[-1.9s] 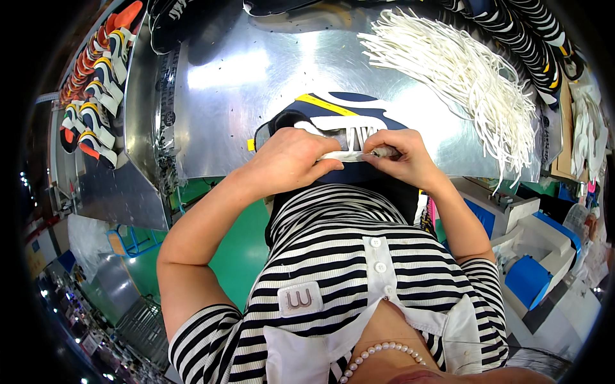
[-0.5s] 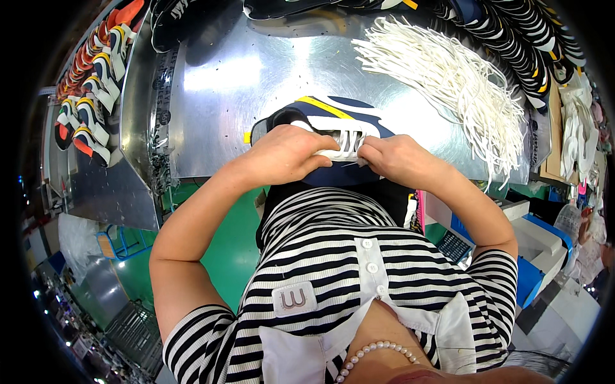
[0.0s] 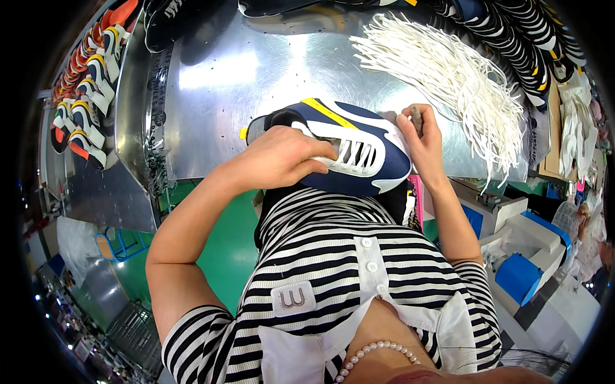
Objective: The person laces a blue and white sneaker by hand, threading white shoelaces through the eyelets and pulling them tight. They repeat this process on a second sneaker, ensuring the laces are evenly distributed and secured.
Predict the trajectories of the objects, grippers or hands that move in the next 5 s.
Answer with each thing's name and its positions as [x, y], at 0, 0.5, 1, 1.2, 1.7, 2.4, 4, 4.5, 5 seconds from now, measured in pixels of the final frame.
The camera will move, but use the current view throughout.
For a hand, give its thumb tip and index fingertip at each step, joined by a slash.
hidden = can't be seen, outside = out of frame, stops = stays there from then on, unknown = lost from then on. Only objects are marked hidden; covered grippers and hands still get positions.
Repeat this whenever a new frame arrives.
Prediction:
navy and white sneaker upper: [332, 146] [333, 126] [332, 129] [333, 139] [263, 113] outside stops
lacing awl with taped handle: [416, 119] [411, 130] [407, 134] [407, 137] [368, 127] [427, 94] hidden hidden hidden
left hand: [320, 167]/[328, 155] [347, 152]/[350, 144] [348, 154]/[342, 147] [337, 159]/[331, 144] [255, 111]/[248, 80] [237, 7]/[215, 7] unknown
right hand: [398, 121]/[398, 117] [389, 126]/[400, 128] [387, 130]/[396, 133] [390, 133]/[397, 135] [362, 120]/[353, 125] [415, 89]/[419, 81] unknown

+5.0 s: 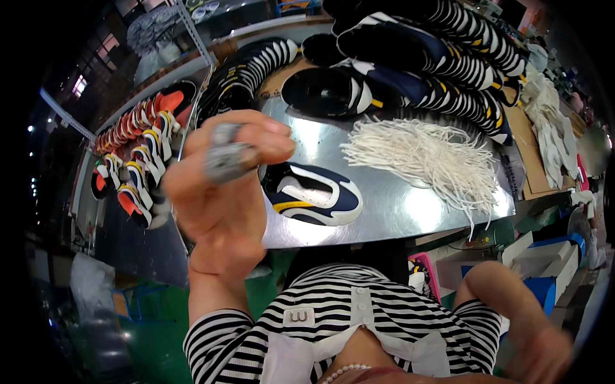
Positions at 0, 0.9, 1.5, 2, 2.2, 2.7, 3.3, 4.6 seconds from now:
navy and white sneaker upper: [312, 194] [310, 186] [310, 209] [315, 182] [319, 181] [318, 187] [317, 188] [323, 177]
white shoelace: hidden [384, 123] [411, 218] [342, 196] [347, 193] [344, 199] [341, 203] [346, 202]
lacing awl with taped handle: hidden [393, 120] [379, 152] [360, 194] [364, 193] [363, 205] [365, 198] [357, 210]
left hand: [256, 255]/[242, 152] [298, 195]/[297, 185] [321, 192]/[316, 207] [326, 172]/[337, 183] [329, 175]/[342, 182] [336, 187]/[339, 188] [336, 192]/[339, 189] [334, 202]/[333, 191]

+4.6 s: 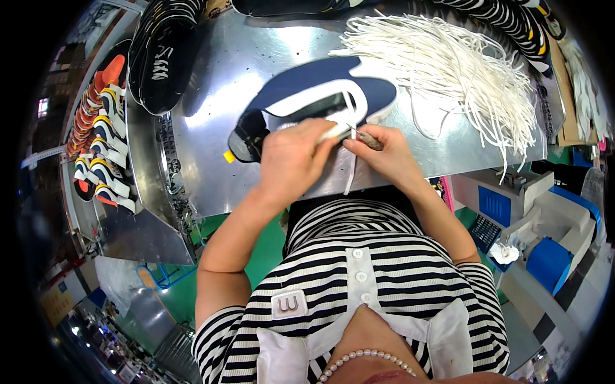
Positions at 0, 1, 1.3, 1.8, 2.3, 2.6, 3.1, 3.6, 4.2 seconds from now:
navy and white sneaker upper: [312, 104] [319, 125] [326, 128] [324, 126] [327, 132] [317, 126] [320, 122] [323, 117] [335, 118]
white shoelace: [352, 132] [360, 126] [367, 145] [364, 134] [371, 110] [369, 175] [357, 170] [353, 157] [363, 131]
lacing awl with taped handle: [367, 140] [371, 88] [396, 152] [388, 155] [436, 130] [467, 115] [410, 122] [410, 119] [416, 119]
left hand: [334, 139]/[331, 123] [353, 140]/[336, 137] [351, 133]/[334, 136] [352, 132]/[331, 136] [352, 148]/[359, 133] [335, 164]/[348, 151] [351, 146]/[349, 150] [324, 128]/[324, 126] [310, 149]/[310, 145]
right hand: [349, 151]/[356, 155] [352, 97]/[354, 80] [377, 144]/[384, 133] [372, 152]/[376, 149] [359, 139]/[369, 138] [433, 121]/[434, 113] [381, 123]/[396, 103] [384, 120]/[393, 103] [402, 117]/[415, 101]

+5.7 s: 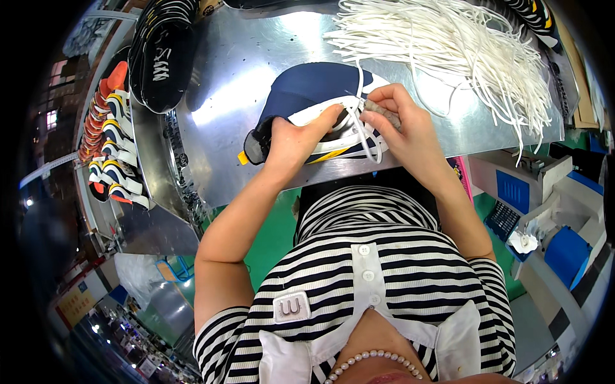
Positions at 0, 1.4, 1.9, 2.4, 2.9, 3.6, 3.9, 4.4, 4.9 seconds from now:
navy and white sneaker upper: [317, 110] [318, 112] [317, 114] [314, 116] [321, 116] [315, 116] [313, 114] [317, 108] [299, 109]
white shoelace: [357, 117] [353, 121] [351, 121] [350, 126] [352, 125] [358, 130] [349, 123] [341, 100] [324, 99]
lacing awl with taped handle: [381, 113] [372, 122] [375, 112] [371, 111] [378, 121] [358, 84] [351, 83] [413, 67] [352, 130]
left hand: [340, 109]/[332, 108] [337, 114]/[332, 106] [340, 118]/[334, 108] [338, 117]/[334, 106] [339, 117]/[332, 107] [339, 117]/[333, 104] [337, 110]/[333, 108] [316, 143]/[314, 135] [306, 129]/[299, 119]
right hand: [362, 117]/[371, 97] [352, 127]/[363, 103] [348, 118]/[360, 98] [346, 119]/[360, 98] [363, 121]/[366, 115] [359, 94]/[361, 82] [350, 90]/[356, 84] [413, 61]/[409, 54] [346, 136]/[345, 125]

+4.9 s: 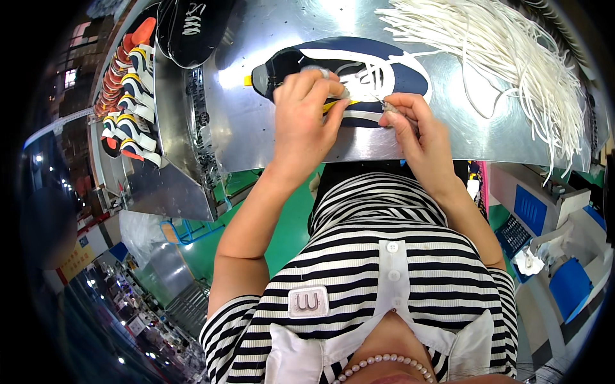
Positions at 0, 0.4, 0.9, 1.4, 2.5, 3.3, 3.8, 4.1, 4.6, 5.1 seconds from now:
navy and white sneaker upper: [341, 81] [341, 80] [348, 87] [349, 93] [344, 97] [354, 91] [361, 86] [368, 64] [361, 80] [359, 80]
white shoelace: [370, 75] [368, 74] [384, 86] [376, 100] [373, 104] [382, 99] [387, 91] [405, 87] [393, 85] [401, 86]
lacing awl with taped handle: [395, 111] [388, 114] [408, 117] [393, 93] [395, 103] [416, 83] [431, 101] [440, 115] [423, 110] [427, 74]
left hand: [346, 103]/[340, 91] [353, 99]/[335, 86] [362, 119]/[349, 103] [367, 130]/[359, 116] [352, 94]/[336, 75] [349, 89]/[336, 68] [377, 111]/[368, 93] [385, 96]/[376, 87] [376, 100]/[373, 86] [387, 109]/[370, 94]
right hand: [388, 117]/[387, 106] [381, 115]/[382, 108] [401, 113]/[407, 107] [386, 83]/[376, 69] [380, 103]/[389, 96] [416, 89]/[405, 70] [421, 149]/[417, 131] [416, 118]/[420, 111] [402, 116]/[401, 108] [413, 74]/[417, 64]

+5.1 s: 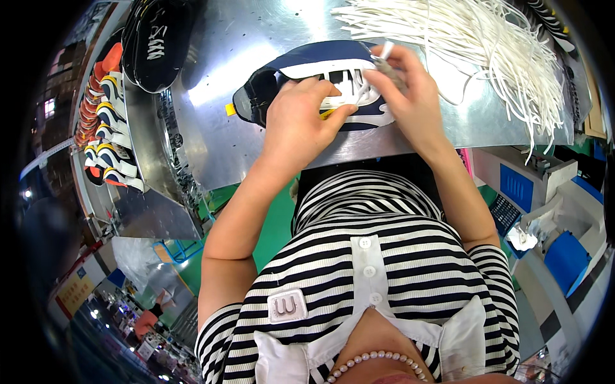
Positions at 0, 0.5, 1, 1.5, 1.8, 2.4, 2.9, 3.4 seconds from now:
navy and white sneaker upper: [319, 84] [326, 85] [322, 95] [326, 97] [323, 99] [312, 100] [317, 103] [326, 101]
white shoelace: [361, 84] [367, 77] [351, 105] [358, 106] [354, 103] [352, 102] [348, 113] [355, 109]
lacing awl with taped handle: [387, 69] [389, 121] [441, 100] [414, 73] [395, 57] [354, 70] [373, 70] [392, 71]
left hand: [351, 110]/[332, 97] [352, 112]/[336, 101] [343, 126]/[337, 121] [343, 127]/[338, 121] [348, 126]/[331, 92] [336, 93]/[309, 73] [332, 99]/[315, 80] [333, 100]/[312, 70]
right hand: [372, 71]/[376, 60] [378, 120]/[383, 117] [397, 109]/[403, 94] [372, 52]/[364, 41] [382, 54]/[376, 46] [352, 74]/[355, 67] [361, 95]/[366, 89] [373, 75]/[375, 67]

